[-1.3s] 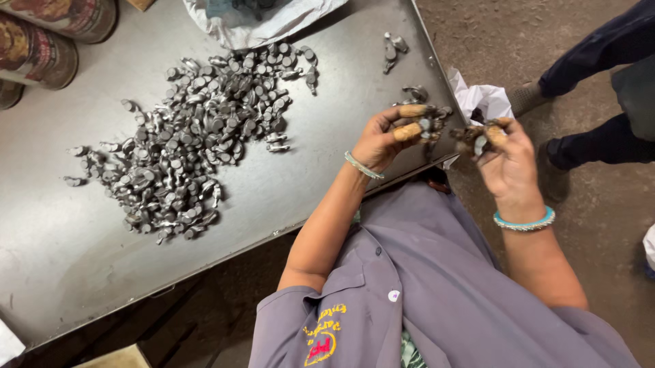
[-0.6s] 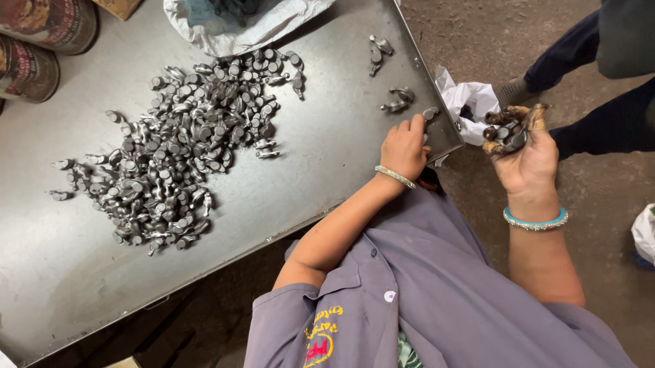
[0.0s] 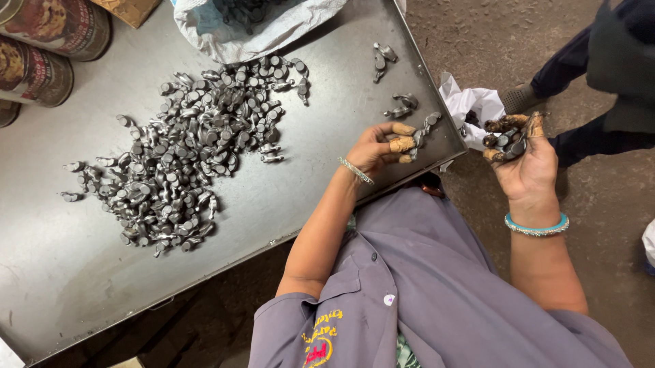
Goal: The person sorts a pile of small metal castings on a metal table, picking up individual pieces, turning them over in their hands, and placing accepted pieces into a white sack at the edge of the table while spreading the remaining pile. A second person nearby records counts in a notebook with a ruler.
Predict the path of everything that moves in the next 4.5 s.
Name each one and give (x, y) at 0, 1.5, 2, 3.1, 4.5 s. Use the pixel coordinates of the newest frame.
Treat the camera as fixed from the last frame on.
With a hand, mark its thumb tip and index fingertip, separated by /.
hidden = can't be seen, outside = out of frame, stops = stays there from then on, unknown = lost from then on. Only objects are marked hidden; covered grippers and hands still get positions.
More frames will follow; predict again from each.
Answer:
pile of small metal castings: (186, 151) (186, 151) (186, 151) (186, 151) (204, 153)
handful of dark metal castings: (511, 138) (608, 94) hidden hidden hidden
small metal casting: (406, 100) (406, 100) (406, 100) (437, 114) hidden
small metal casting: (398, 112) (398, 112) (397, 114) (395, 128) hidden
left hand: (404, 141)/(409, 133) (482, 104)/(490, 91) (387, 120)/(377, 92) (394, 140)/(389, 130) (287, 90)/(259, 54)
right hand: (542, 120)/(517, 120) (575, 93)/(583, 77) (579, 88)/(593, 70) (442, 122)/(442, 99) (301, 91)/(300, 33)

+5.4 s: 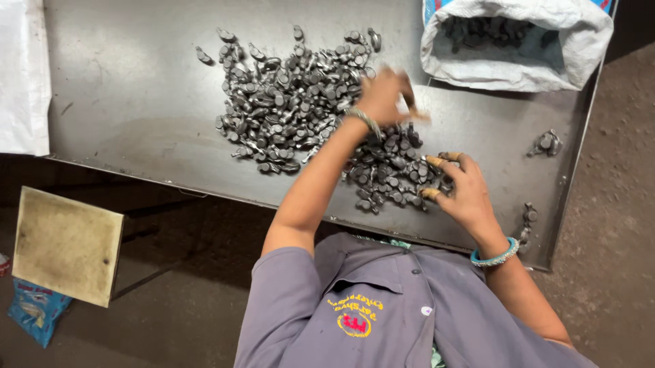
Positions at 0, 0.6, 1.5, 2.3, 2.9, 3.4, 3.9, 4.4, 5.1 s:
small metal casting: hidden (444, 164) (438, 220) (444, 191) (436, 197) hidden hidden hidden hidden
small metal casting: hidden hidden hidden hidden hidden (435, 166) (449, 174) (443, 191) (454, 163)
left hand: (424, 122)/(410, 108) (409, 99)/(392, 77) (371, 200)/(361, 162) (393, 176)/(377, 144) (419, 199)/(422, 191) (398, 184)/(391, 178) (405, 205)/(388, 188) (424, 187)/(422, 170) (405, 177)/(402, 166)
right hand: (426, 192)/(432, 158) (443, 175)/(446, 154) (442, 222)/(438, 209) (443, 197)/(458, 182) (448, 199)/(444, 192) (425, 178)/(442, 155) (457, 183)/(469, 165) (464, 198)/(450, 185) (467, 153)/(461, 145)

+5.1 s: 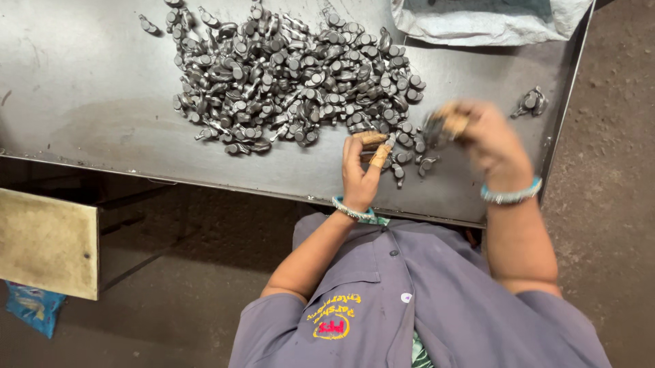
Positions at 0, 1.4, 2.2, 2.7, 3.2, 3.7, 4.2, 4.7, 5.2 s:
small metal casting: hidden hidden (416, 139) (422, 153) (431, 165) hidden hidden hidden hidden
small metal casting: hidden hidden hidden hidden hidden (423, 175) (443, 162) (466, 37) hidden
left hand: (384, 149)/(381, 137) (389, 174)/(378, 151) (386, 174)/(378, 146) (415, 174)/(410, 153) (410, 165)/(408, 158) (422, 97)/(422, 85) (380, 146)/(380, 136) (384, 160)/(378, 144) (387, 157)/(383, 144)
right hand: (448, 118)/(442, 110) (469, 142)/(465, 131) (413, 143)/(423, 129) (437, 151)/(441, 137) (436, 156)/(433, 155) (414, 179)/(427, 165) (455, 161)/(447, 149) (440, 135)/(453, 107) (424, 161)/(427, 147)

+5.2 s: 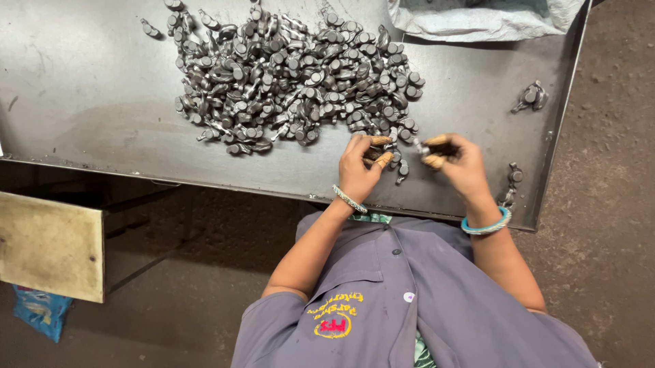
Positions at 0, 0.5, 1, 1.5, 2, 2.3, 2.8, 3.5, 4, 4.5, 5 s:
white and blue woven sack: (483, 17) (483, 17) (483, 17) outside outside outside outside outside outside outside outside
small metal casting: (423, 149) (443, 143) hidden hidden hidden hidden hidden hidden hidden hidden hidden
left hand: (388, 155)/(384, 142) (389, 156)/(383, 143) (417, 94)/(400, 70) outside outside outside outside outside outside (289, 157)/(256, 77) (259, 139)/(216, 78)
right hand: (425, 159)/(428, 144) (459, 146)/(439, 139) (503, 48)/(540, 26) outside outside outside outside outside (452, 46)/(456, 30) (416, 188)/(425, 157) (421, 181)/(427, 149)

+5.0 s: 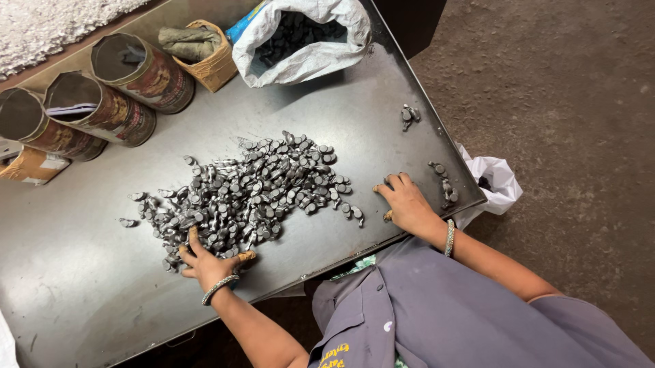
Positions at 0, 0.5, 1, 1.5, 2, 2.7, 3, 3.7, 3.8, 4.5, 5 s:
small metal casting: hidden hidden hidden hidden (364, 178) (377, 171) (386, 177) (382, 194) (372, 198) hidden hidden
left hand: (247, 257)/(192, 229) (264, 255)/(215, 233) (288, 254)/(245, 233) (323, 223)/(292, 193) (322, 224)/(282, 199) (342, 230)/(295, 223) (336, 221)/(292, 215) (365, 211)/(351, 202) (369, 211)/(357, 194) (335, 210)/(333, 203) (340, 216)/(342, 207)
right hand: (389, 214)/(376, 188) (389, 214)/(376, 190) (385, 212)/(376, 192) (373, 194)/(366, 169) (385, 181)/(370, 178) (386, 179)/(377, 174) (393, 180)/(392, 161) (387, 193)/(380, 183) (385, 200)/(380, 186) (382, 202)/(370, 183) (396, 176)/(390, 168)

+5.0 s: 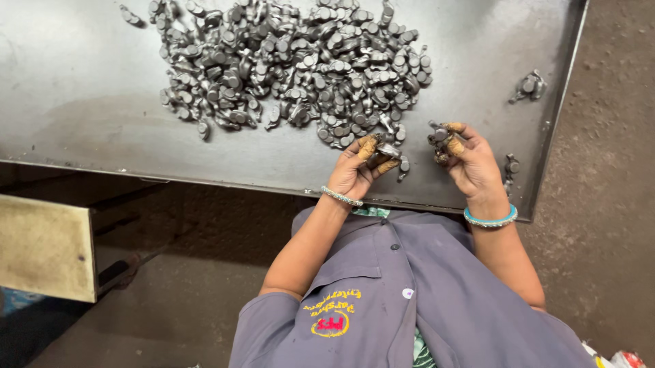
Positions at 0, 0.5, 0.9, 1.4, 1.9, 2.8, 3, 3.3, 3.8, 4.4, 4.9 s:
handful of shiny metal castings: (386, 151) (391, 156) (372, 158) (347, 157) (365, 160) (392, 174) (380, 166) (358, 164) (381, 161) (401, 138) hidden
small metal casting: hidden hidden hidden (408, 157) (437, 150) hidden hidden hidden hidden hidden hidden
small metal casting: hidden hidden hidden hidden hidden hidden (412, 134) (420, 156) (450, 145) hidden hidden
left hand: (369, 146)/(376, 139) (378, 150)/(383, 138) (361, 135)/(387, 146) (358, 148)/(359, 138) (379, 154)/(382, 140) (387, 151)/(408, 157) (371, 143)/(390, 151) (353, 141)/(367, 146) (374, 143)/(386, 145) (392, 103)/(413, 105) outside
right hand: (452, 139)/(450, 127) (440, 149)/(432, 138) (394, 165)/(396, 148) (398, 166)/(410, 142) (446, 154)/(448, 134) (421, 152)/(418, 142) (417, 147)/(412, 123) (418, 171)/(424, 148) (462, 142)/(448, 137) (422, 143)/(420, 123) (403, 143)/(400, 123)

